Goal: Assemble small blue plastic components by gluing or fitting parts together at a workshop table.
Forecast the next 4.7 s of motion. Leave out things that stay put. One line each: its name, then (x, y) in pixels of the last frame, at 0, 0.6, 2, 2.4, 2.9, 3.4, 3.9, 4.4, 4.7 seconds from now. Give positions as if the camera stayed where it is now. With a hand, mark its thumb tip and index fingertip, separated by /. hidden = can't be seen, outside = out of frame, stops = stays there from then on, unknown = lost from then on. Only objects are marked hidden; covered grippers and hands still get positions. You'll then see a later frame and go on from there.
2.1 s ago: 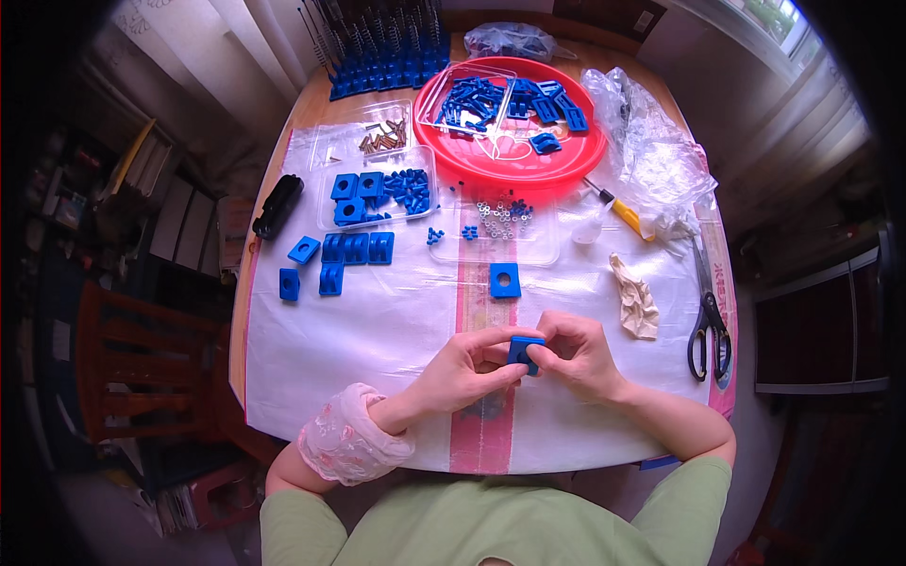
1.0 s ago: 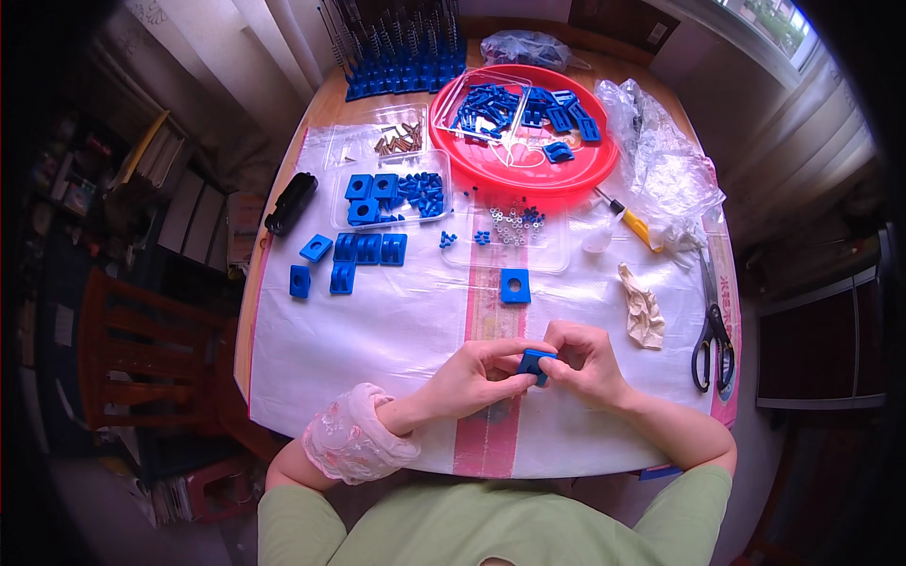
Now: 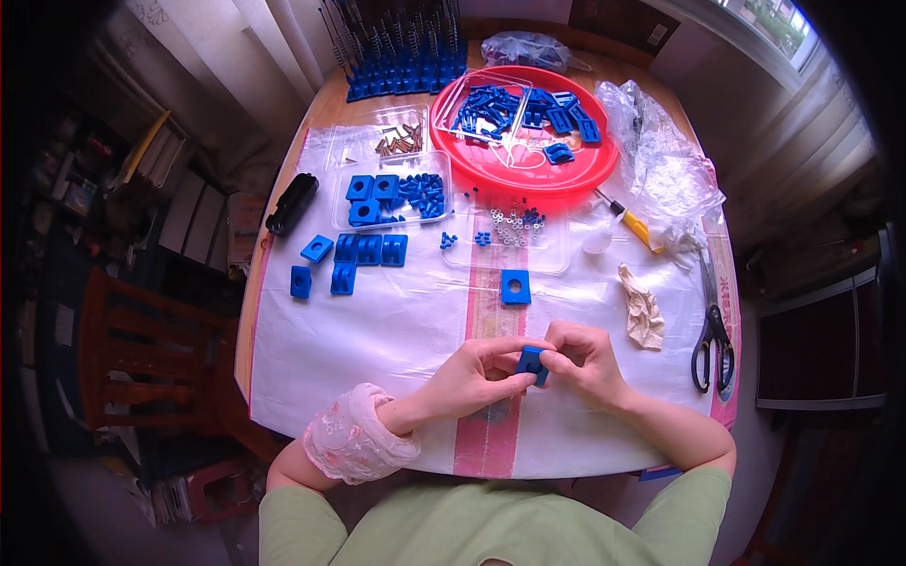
left hand: (530, 381)/(548, 346) (529, 381)/(550, 346) (528, 390)/(553, 361) (529, 392)/(555, 363) (530, 389)/(550, 359) (531, 379)/(549, 349) (531, 377)/(548, 344) (524, 382)/(550, 345) (525, 362)/(547, 342)
right hand: (543, 357)/(548, 363) (541, 358)/(548, 364) (535, 368)/(545, 373) (534, 370)/(546, 373) (539, 390)/(526, 359) (551, 356)/(546, 313) (545, 360)/(544, 356) stops

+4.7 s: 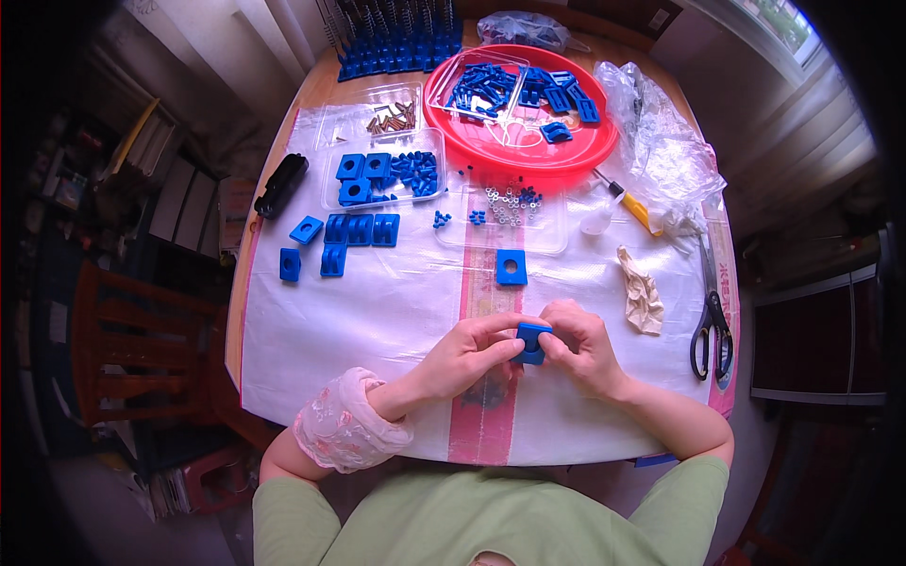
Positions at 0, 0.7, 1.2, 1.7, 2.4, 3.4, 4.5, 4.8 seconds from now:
blue square plastic block with hole: (531, 342) (531, 342) (529, 345) (530, 346) (528, 347) (498, 322) (511, 342) (512, 343)
left hand: (521, 346)/(544, 325) (523, 346)/(545, 325) (520, 336)/(544, 328) (519, 337)/(544, 329) (522, 341)/(541, 329) (495, 300)/(517, 306) (514, 325)/(529, 329) (515, 329)/(528, 332)
right hand: (541, 341)/(539, 339) (542, 342)/(540, 337) (539, 344)/(540, 340) (540, 346)/(540, 342) (535, 349)/(538, 343) (537, 345)/(527, 331) (533, 389)/(567, 390) (527, 394)/(563, 392)

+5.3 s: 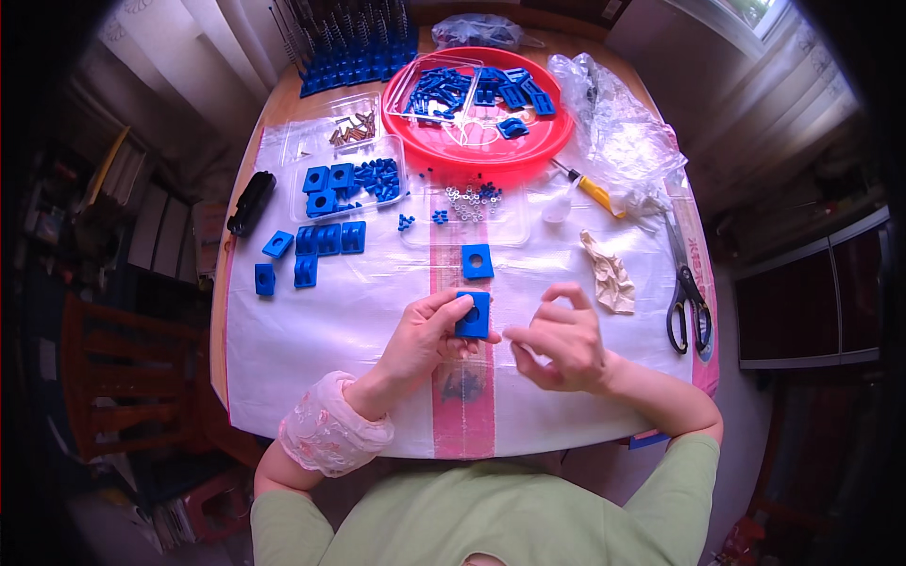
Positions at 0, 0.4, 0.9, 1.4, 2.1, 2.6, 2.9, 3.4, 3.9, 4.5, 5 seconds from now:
blue square plastic block with hole: (471, 314) (470, 300) (460, 295) (460, 299) (452, 302) (429, 280) (432, 286) stops
black-handled scissors: (684, 276) (684, 276) (684, 276) (686, 279) (722, 297) (556, 262) (542, 288) stops
left hand: (464, 296)/(486, 295) (454, 284)/(481, 281) (447, 277)/(472, 273) (453, 281)/(478, 285) (449, 284)/(470, 291) (429, 265)/(444, 271) (434, 269)/(445, 277) stops
right hand: (522, 337)/(521, 339) (681, 249)/(691, 240) (701, 309)/(720, 289) (695, 326)/(707, 315) (716, 331)/(738, 313) (583, 296)/(600, 257) (576, 314)/(583, 274) stops

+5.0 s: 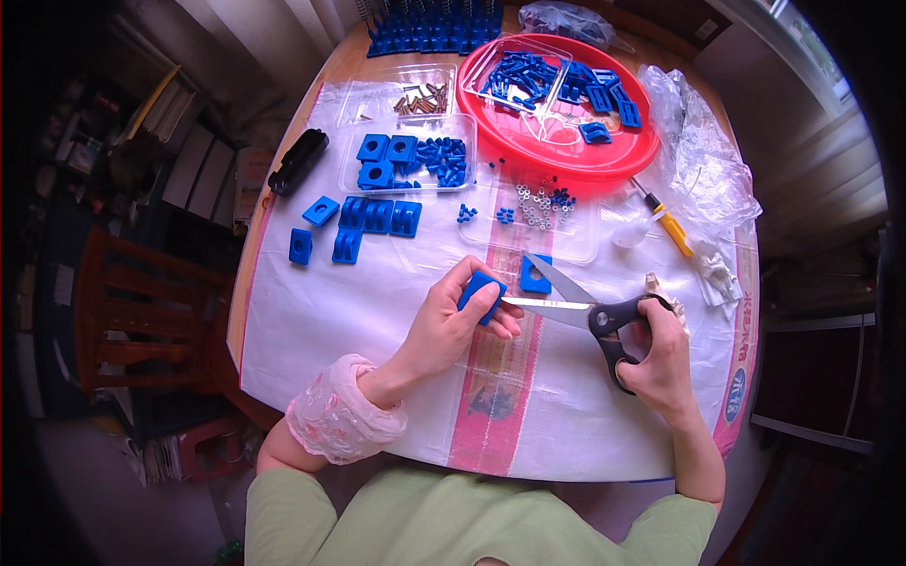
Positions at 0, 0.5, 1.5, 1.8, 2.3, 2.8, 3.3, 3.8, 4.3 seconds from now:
right hand: (624, 353)/(640, 313) (623, 353)/(640, 315) (620, 351)/(638, 313) (621, 353)/(638, 317) (610, 346)/(639, 325) (603, 345)/(637, 326) (599, 351)/(636, 325) stops

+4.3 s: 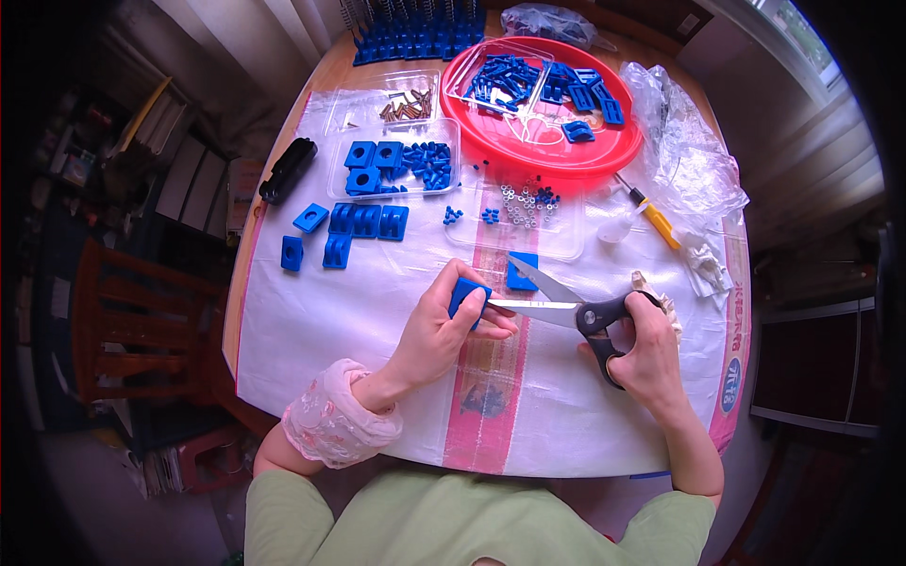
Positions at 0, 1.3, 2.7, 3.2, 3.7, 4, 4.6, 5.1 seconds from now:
blue square plastic block with hole: (469, 301) (470, 295) (470, 287) (478, 285) (477, 293) stops
left hand: (480, 285)/(485, 293) (469, 276)/(488, 279) (459, 271)/(485, 270) (451, 265)/(485, 245) (484, 283)/(500, 267) (487, 289)/(497, 268) (477, 281)/(496, 267) (497, 304)/(497, 280)
right hand: (588, 347)/(625, 319) (588, 341)/(627, 316) (589, 341)/(625, 312) (590, 338)/(627, 313) (593, 333)/(632, 312) (596, 331)/(634, 313) (621, 332)/(639, 307) (621, 336)/(637, 310)

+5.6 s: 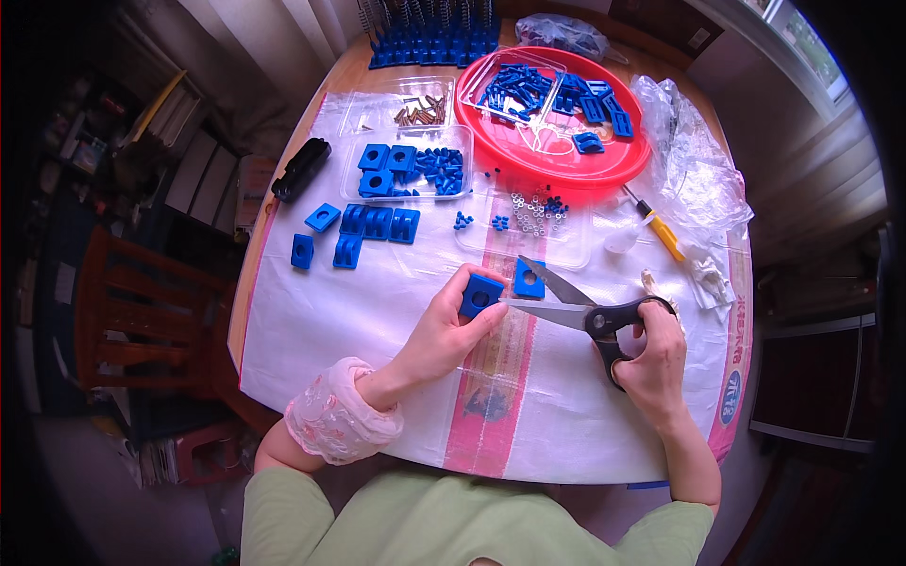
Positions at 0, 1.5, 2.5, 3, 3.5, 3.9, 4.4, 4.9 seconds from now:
blue square plastic block with hole: (480, 297) (477, 299) (475, 291) (476, 296) (476, 300) (475, 298) (462, 302) (472, 292)
left hand: (506, 307)/(501, 288) (502, 303)/(494, 294) (493, 305)/(495, 281) (499, 304)/(493, 290) (502, 301)/(493, 294) (502, 303)/(493, 295) (486, 283)/(492, 298) (488, 291)/(487, 286)

